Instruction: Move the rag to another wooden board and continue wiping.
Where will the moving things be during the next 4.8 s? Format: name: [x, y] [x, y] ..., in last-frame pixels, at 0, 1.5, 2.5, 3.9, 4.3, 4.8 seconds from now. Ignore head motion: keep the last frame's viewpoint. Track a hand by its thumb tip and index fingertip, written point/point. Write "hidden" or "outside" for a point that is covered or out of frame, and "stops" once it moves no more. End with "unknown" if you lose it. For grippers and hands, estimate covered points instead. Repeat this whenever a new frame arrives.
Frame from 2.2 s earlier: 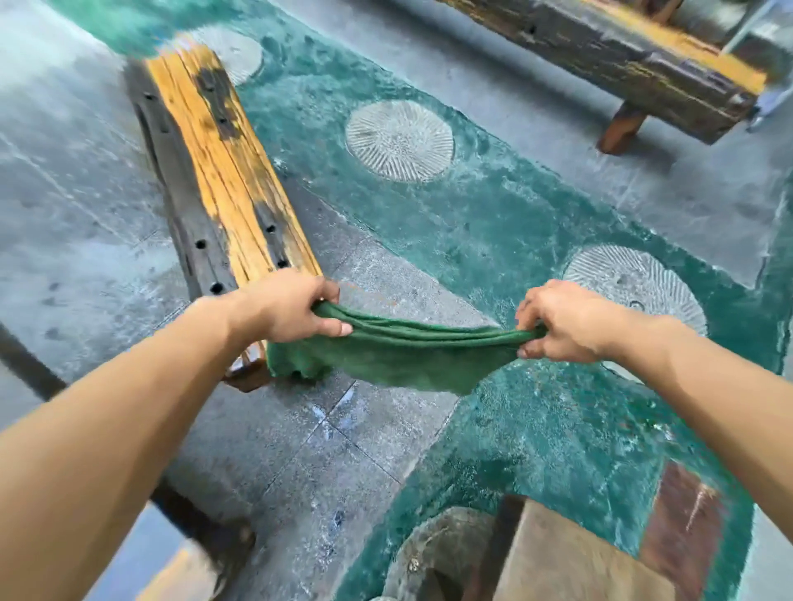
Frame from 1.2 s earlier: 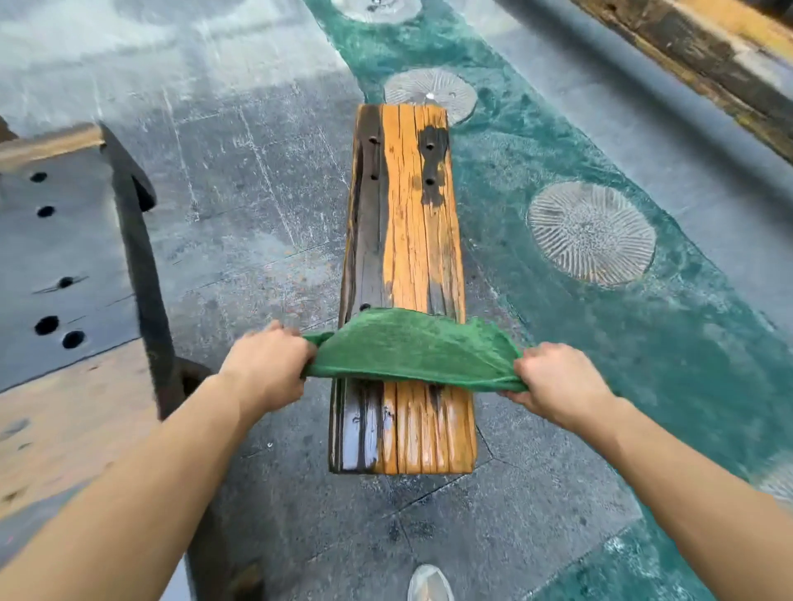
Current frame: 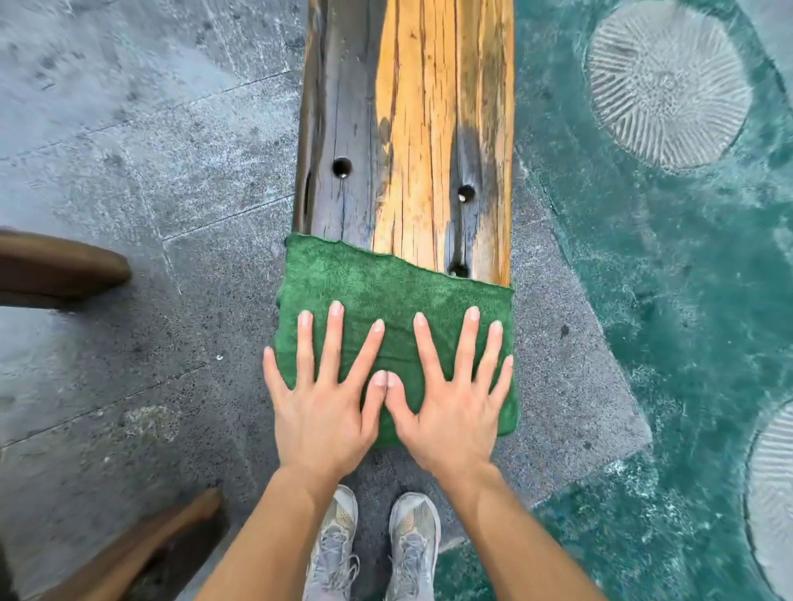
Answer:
green rag: [396, 341] [406, 142] [411, 51] outside outside outside
left hand: [375, 380]/[371, 328] [396, 135]/[390, 86] [400, 48]/outside outside outside outside
right hand: [395, 380]/[425, 321] [416, 129]/[442, 78] [418, 38]/outside outside outside outside

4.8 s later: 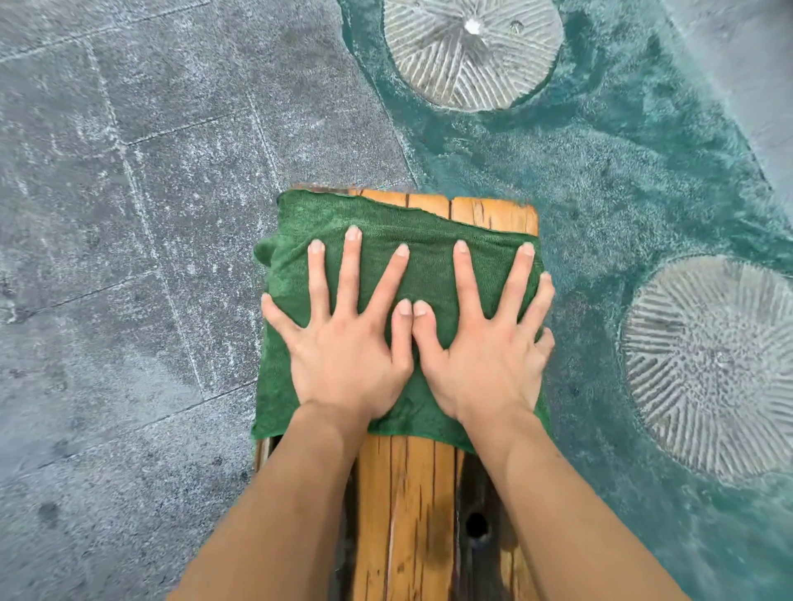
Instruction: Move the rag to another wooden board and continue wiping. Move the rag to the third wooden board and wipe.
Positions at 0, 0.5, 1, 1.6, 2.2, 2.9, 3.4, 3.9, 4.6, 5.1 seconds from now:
green rag: [406, 320] [408, 277] [401, 402] [397, 326] [404, 293] [277, 28] hidden hidden hidden hidden
left hand: [399, 305]/[396, 249] [403, 250]/[403, 197] [395, 435]/[389, 373] [394, 316]/[394, 257] [383, 259]/[371, 203] outside unknown
right hand: [423, 305]/[466, 246] [427, 253]/[471, 196] [417, 429]/[457, 359] [416, 317]/[462, 251] [457, 222]/[500, 187] outside unknown

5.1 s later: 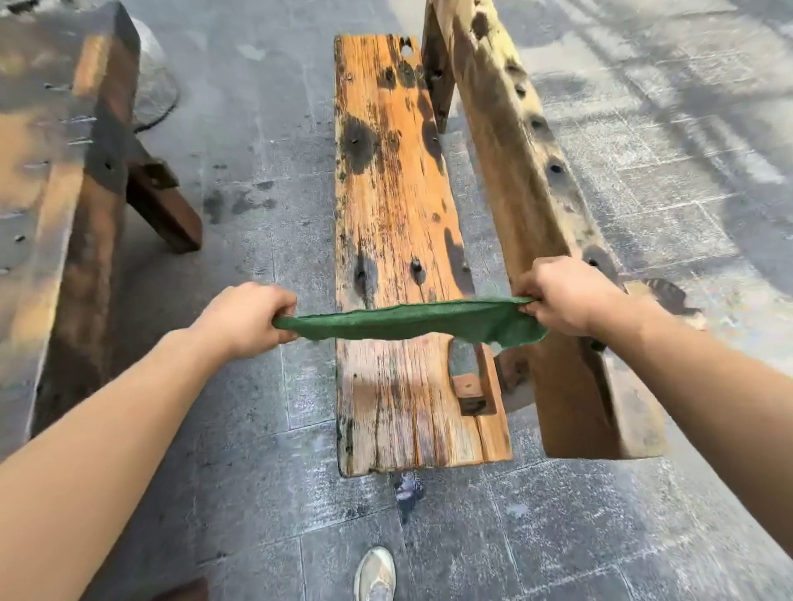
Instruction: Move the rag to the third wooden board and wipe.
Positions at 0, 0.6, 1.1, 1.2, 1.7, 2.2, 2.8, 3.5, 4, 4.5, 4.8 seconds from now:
green rag: [415, 322] [405, 420] [405, 420] [406, 420] [406, 422] [402, 387] [399, 350] [399, 318] [399, 301] [399, 295] [398, 286]
left hand: [296, 332]/[273, 323] [332, 495]/[320, 492] [393, 424]/[385, 397] [392, 424]/[385, 397] [394, 421]/[388, 394] [394, 384]/[386, 360] [396, 343]/[381, 320] [394, 309]/[380, 289] [392, 293]/[378, 274] [391, 287]/[378, 271] [391, 276]/[378, 259]
right hand: [528, 307]/[516, 299] [495, 502]/[490, 496] [401, 421]/[417, 392] [402, 420]/[418, 392] [403, 421]/[419, 392] [402, 379]/[421, 350] [403, 341]/[421, 315] [402, 308]/[418, 284] [399, 292]/[414, 269] [398, 285]/[414, 263] [399, 276]/[414, 255]

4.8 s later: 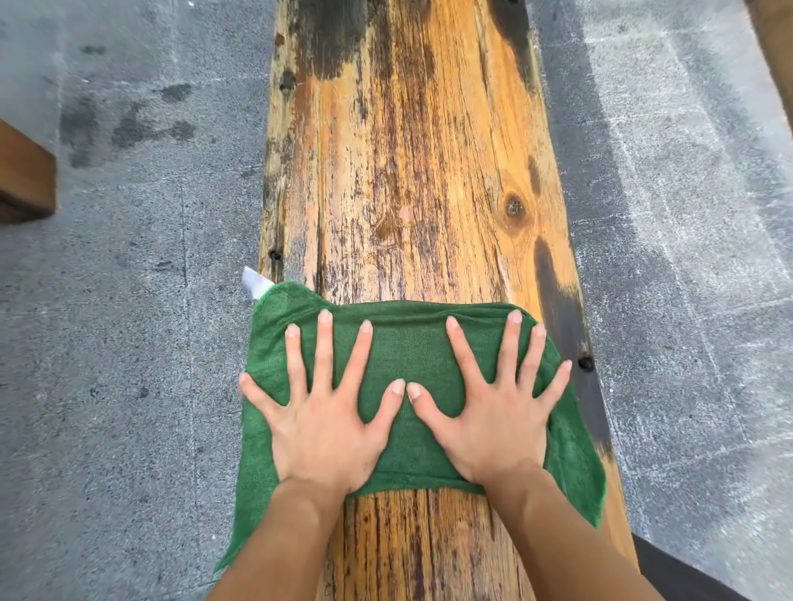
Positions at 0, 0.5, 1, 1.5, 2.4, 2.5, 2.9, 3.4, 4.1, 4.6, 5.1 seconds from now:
green rag: [411, 397] [406, 306] [404, 283] [405, 256] [403, 187] [402, 177] [402, 138] [399, 113] [395, 59] [392, 33] [390, 7]
left hand: [394, 382]/[362, 325] [391, 292]/[361, 242] [391, 271]/[360, 224] [391, 246]/[360, 202] [389, 177]/[360, 139] [389, 167]/[361, 130] [390, 132]/[366, 97] [378, 115]/[362, 79] [375, 55]/[355, 21] [376, 18]/outside outside
right hand: [415, 384]/[457, 318] [410, 293]/[449, 237] [410, 273]/[448, 219] [409, 245]/[446, 194] [406, 178]/[443, 131] [406, 167]/[442, 120] [406, 124]/[443, 86] [403, 103]/[439, 61] [401, 46]/[428, 13] [397, 17]/outside outside

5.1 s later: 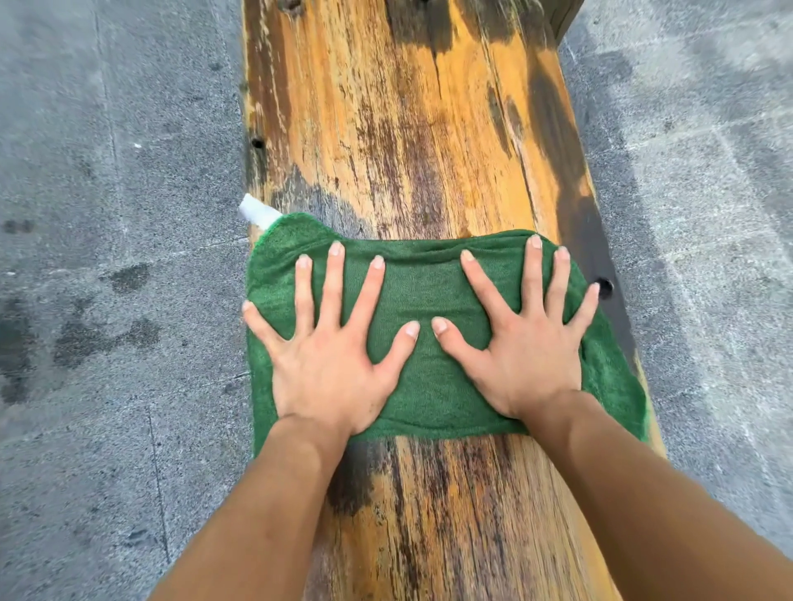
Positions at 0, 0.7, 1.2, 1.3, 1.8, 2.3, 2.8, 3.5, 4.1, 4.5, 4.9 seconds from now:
green rag: [431, 340] [420, 255] [418, 199] [419, 188] [420, 154] [416, 106] [410, 54] outside outside outside outside
left hand: [409, 322]/[373, 257] [398, 234]/[364, 181] [399, 183]/[362, 133] [399, 173]/[363, 125] [400, 145]/[364, 103] [395, 97]/[361, 55] [390, 41]/outside outside outside outside outside
right hand: [442, 319]/[472, 251] [429, 228]/[464, 168] [429, 174]/[460, 117] [430, 166]/[460, 110] [432, 136]/[461, 87] [428, 89]/[458, 40] [419, 35]/outside outside outside outside outside

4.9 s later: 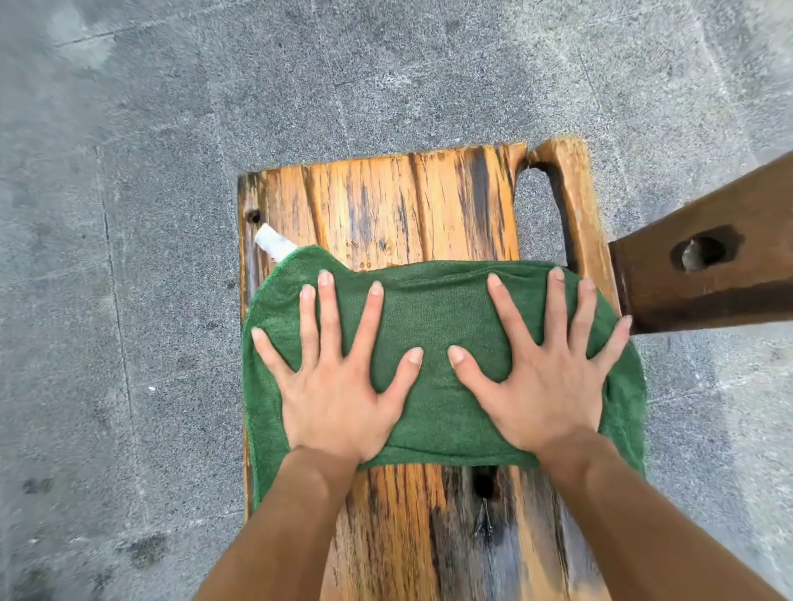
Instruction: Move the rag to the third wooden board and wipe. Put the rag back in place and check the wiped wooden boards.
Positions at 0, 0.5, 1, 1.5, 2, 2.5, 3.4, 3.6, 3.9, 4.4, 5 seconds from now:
green rag: [437, 363] [435, 310] [430, 257] [427, 208] [416, 324] [403, 360] outside hidden hidden hidden hidden
left hand: [412, 352]/[373, 287] [411, 297]/[370, 237] [403, 252]/[363, 196] [397, 164]/[357, 137] [386, 337]/[353, 273] [339, 247]/[327, 191] outside unknown
right hand: [456, 345]/[498, 276] [456, 295]/[494, 228] [444, 238]/[480, 172] [444, 162]/[483, 125] [445, 327]/[489, 263] [458, 275]/[498, 214] outside unknown

